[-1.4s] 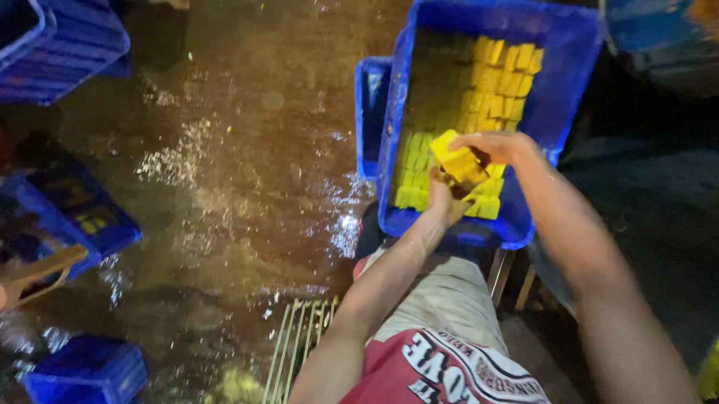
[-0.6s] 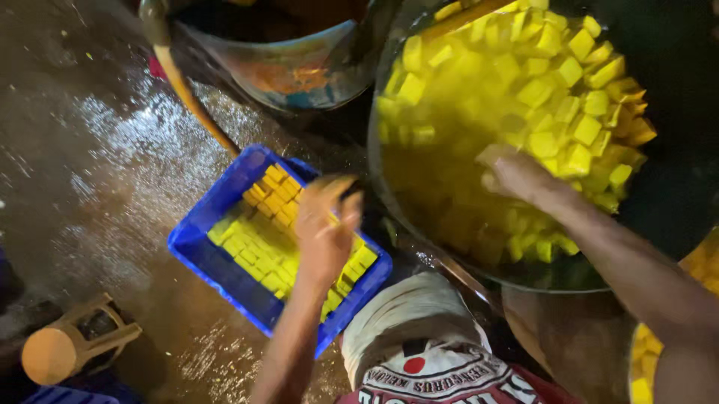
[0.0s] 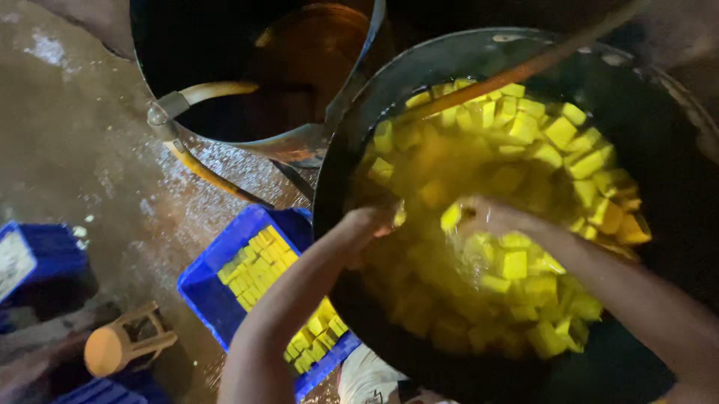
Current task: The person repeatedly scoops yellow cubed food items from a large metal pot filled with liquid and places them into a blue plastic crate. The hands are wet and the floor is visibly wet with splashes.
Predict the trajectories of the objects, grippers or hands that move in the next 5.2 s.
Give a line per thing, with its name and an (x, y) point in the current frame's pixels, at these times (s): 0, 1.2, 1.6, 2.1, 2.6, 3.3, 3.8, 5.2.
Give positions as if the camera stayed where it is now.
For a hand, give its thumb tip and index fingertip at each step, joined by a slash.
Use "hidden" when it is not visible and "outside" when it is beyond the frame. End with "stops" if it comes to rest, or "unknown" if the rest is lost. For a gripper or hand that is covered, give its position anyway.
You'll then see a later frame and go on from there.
stack of yellow tofu cubes: (398, 215) (404, 169) (262, 285) (281, 309) (321, 306) (325, 267) (342, 312) hidden
handful of yellow tofu cubes: hidden hidden (493, 209) (485, 180) (317, 326) hidden hidden hidden
left hand: (401, 203)/(401, 190) (376, 154)/(401, 146) (247, 266)/(267, 243) (251, 304)/(267, 284) (302, 299)/(306, 284) (343, 295)/(329, 289) (348, 321)/(341, 308) (427, 151)/(436, 140)
right hand: (451, 213)/(444, 210) (451, 164)/(454, 144) (494, 215)/(484, 193) (496, 183)/(490, 165) (319, 337)/(310, 299) (321, 246)/(317, 262) (331, 327)/(328, 300) (472, 176)/(466, 168)

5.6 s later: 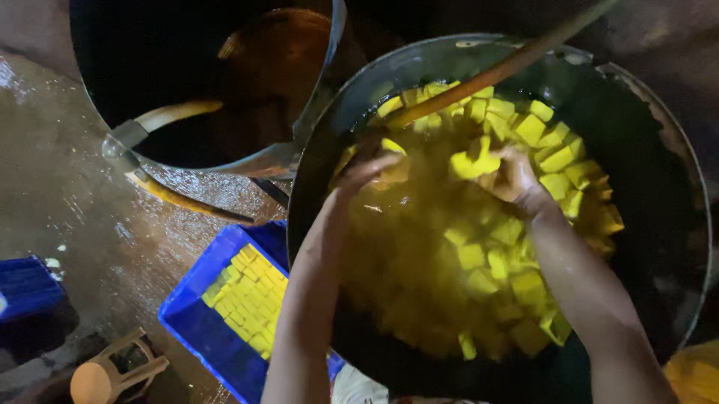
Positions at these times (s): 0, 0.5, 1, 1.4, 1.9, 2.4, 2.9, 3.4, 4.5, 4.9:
stack of yellow tofu cubes: (388, 160) (386, 191) (237, 330) (235, 365) (278, 334) (316, 332) hidden hidden hidden hidden
handful of yellow tofu cubes: hidden hidden (368, 229) (374, 209) hidden hidden hidden hidden hidden hidden
left hand: (402, 155)/(401, 143) (357, 172)/(385, 168) (205, 331)/(224, 305) (205, 370)/(224, 348) (281, 313)/(282, 300) (321, 343)/(337, 333) (296, 342)/(289, 330) (427, 209)/(424, 195) (351, 158)/(368, 159) (339, 168)/(362, 157)
right hand: (485, 153)/(468, 147) (447, 189)/(448, 167) (373, 236)/(363, 224) (378, 218)/(364, 207) (270, 357)/(255, 331) (299, 331)/(302, 313) (300, 369)/(295, 354) (465, 194)/(467, 176) (441, 162)/(426, 161) (418, 196)/(420, 171)

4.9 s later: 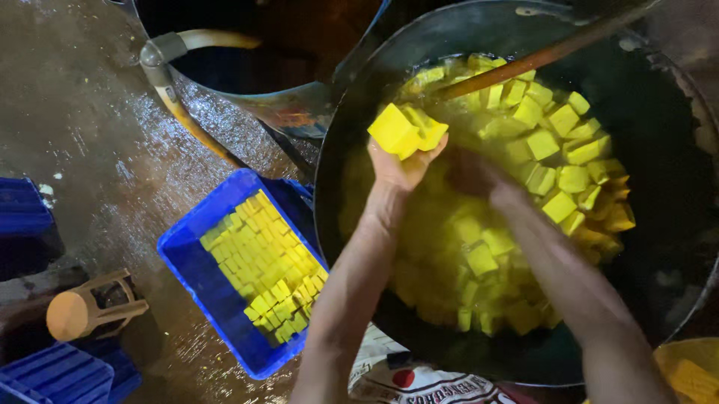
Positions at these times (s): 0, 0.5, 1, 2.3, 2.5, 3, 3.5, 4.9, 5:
stack of yellow tofu cubes: (406, 130) (271, 251) (282, 265) (305, 291) hidden hidden hidden hidden hidden
left hand: (379, 116)/(405, 108) (232, 238)/(269, 211) (248, 260)/(280, 236) (310, 291)/(305, 274) (285, 264)/(282, 252) (429, 196)/(437, 182) (400, 184)/(400, 172) (396, 118)/(427, 117) (383, 119)/(413, 113)
right hand: (445, 165)/(452, 140) (475, 173)/(478, 157) (455, 165)/(450, 158) (284, 288)/(293, 269) (341, 255)/(344, 242) (478, 203)/(480, 183) (449, 164)/(449, 152) (466, 141)/(477, 118) (466, 166)/(477, 143)

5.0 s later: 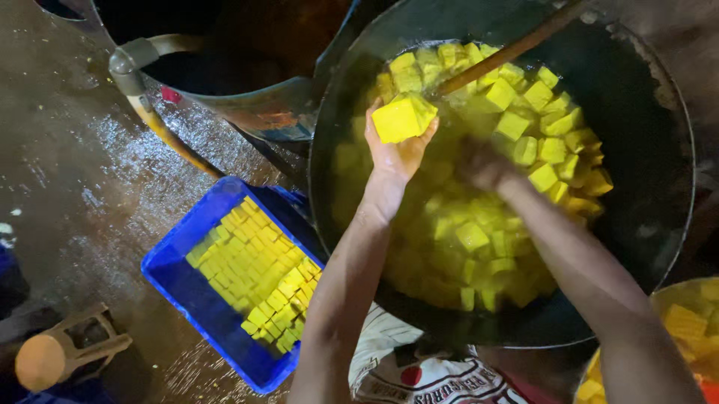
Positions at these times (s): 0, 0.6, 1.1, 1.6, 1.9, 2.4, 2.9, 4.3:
stack of yellow tofu cubes: (403, 118) (303, 222) (287, 246) (268, 278) hidden hidden hidden hidden
stack of yellow tofu cubes: hidden hidden hidden hidden hidden hidden (426, 118) (302, 226)
left hand: (372, 104)/(402, 94) (272, 216)/(289, 199) (277, 259)/(295, 240) (298, 286)/(284, 269) (312, 213)/(310, 200) (411, 171)/(421, 164) (423, 100)/(421, 98) (274, 218)/(298, 200)
right hand: (456, 147)/(464, 123) (364, 210)/(352, 187) (268, 249)/(273, 254) (242, 278)/(232, 266) (448, 166)/(448, 155) (473, 172)/(472, 158) (455, 153)/(453, 139) (492, 139)/(468, 121)

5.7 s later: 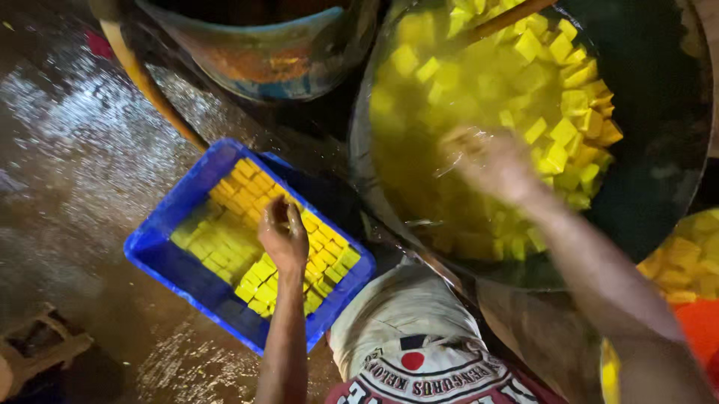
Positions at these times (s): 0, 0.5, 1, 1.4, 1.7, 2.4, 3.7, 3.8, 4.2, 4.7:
stack of yellow tofu cubes: hidden hidden (435, 102) (418, 59) (460, 52) (317, 170) (262, 235) hidden hidden hidden
left hand: (303, 209)/(293, 199) (472, 166)/(477, 153) (448, 107)/(441, 97) (428, 40)/(425, 51) (427, 42)/(447, 43) (274, 158)/(301, 133) (293, 250)/(289, 240) (277, 243)/(264, 228) (448, 118)/(454, 99) (429, 114)/(424, 106)
right hand: (448, 161)/(442, 149) (465, 183)/(461, 167) (458, 92)/(449, 80) (514, 55)/(492, 62) (495, 48)/(485, 26) (493, 99)/(472, 98) (251, 243)/(241, 225) (262, 232)/(250, 222) (487, 160)/(485, 157) (472, 151)/(468, 151)

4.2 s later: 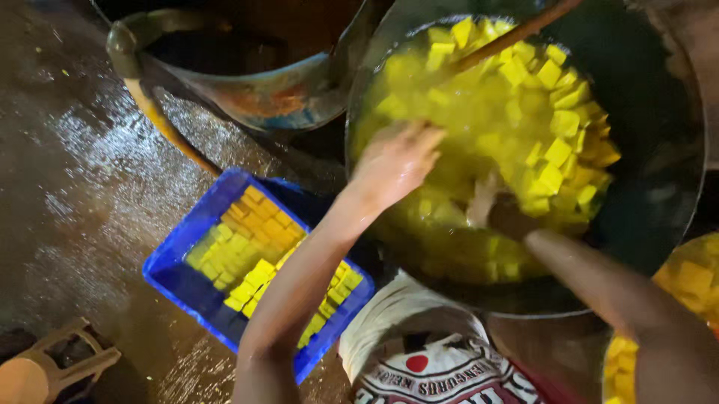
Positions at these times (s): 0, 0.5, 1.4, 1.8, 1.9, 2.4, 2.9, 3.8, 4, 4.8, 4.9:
stack of yellow tofu cubes: hidden hidden (389, 119) (410, 113) (401, 119) (333, 193) (300, 232) hidden hidden hidden hidden
left hand: (411, 168)/(415, 152) (413, 160)/(409, 153) (380, 106)/(389, 108) (382, 99)/(410, 90) (370, 103)/(401, 91) (296, 187)/(312, 168) (289, 237)/(305, 216) (306, 231)/(292, 221) (452, 189)/(451, 159) (401, 115)/(388, 118) (398, 110)/(386, 115)
right hand: (470, 198)/(470, 195) (457, 191)/(454, 190) (468, 100)/(448, 99) (435, 104)/(438, 83) (433, 134)/(433, 112) (420, 175)/(404, 155) (285, 231)/(287, 238) (444, 190)/(441, 182) (466, 208)/(468, 200) (408, 131)/(399, 121) (410, 127)/(401, 119)

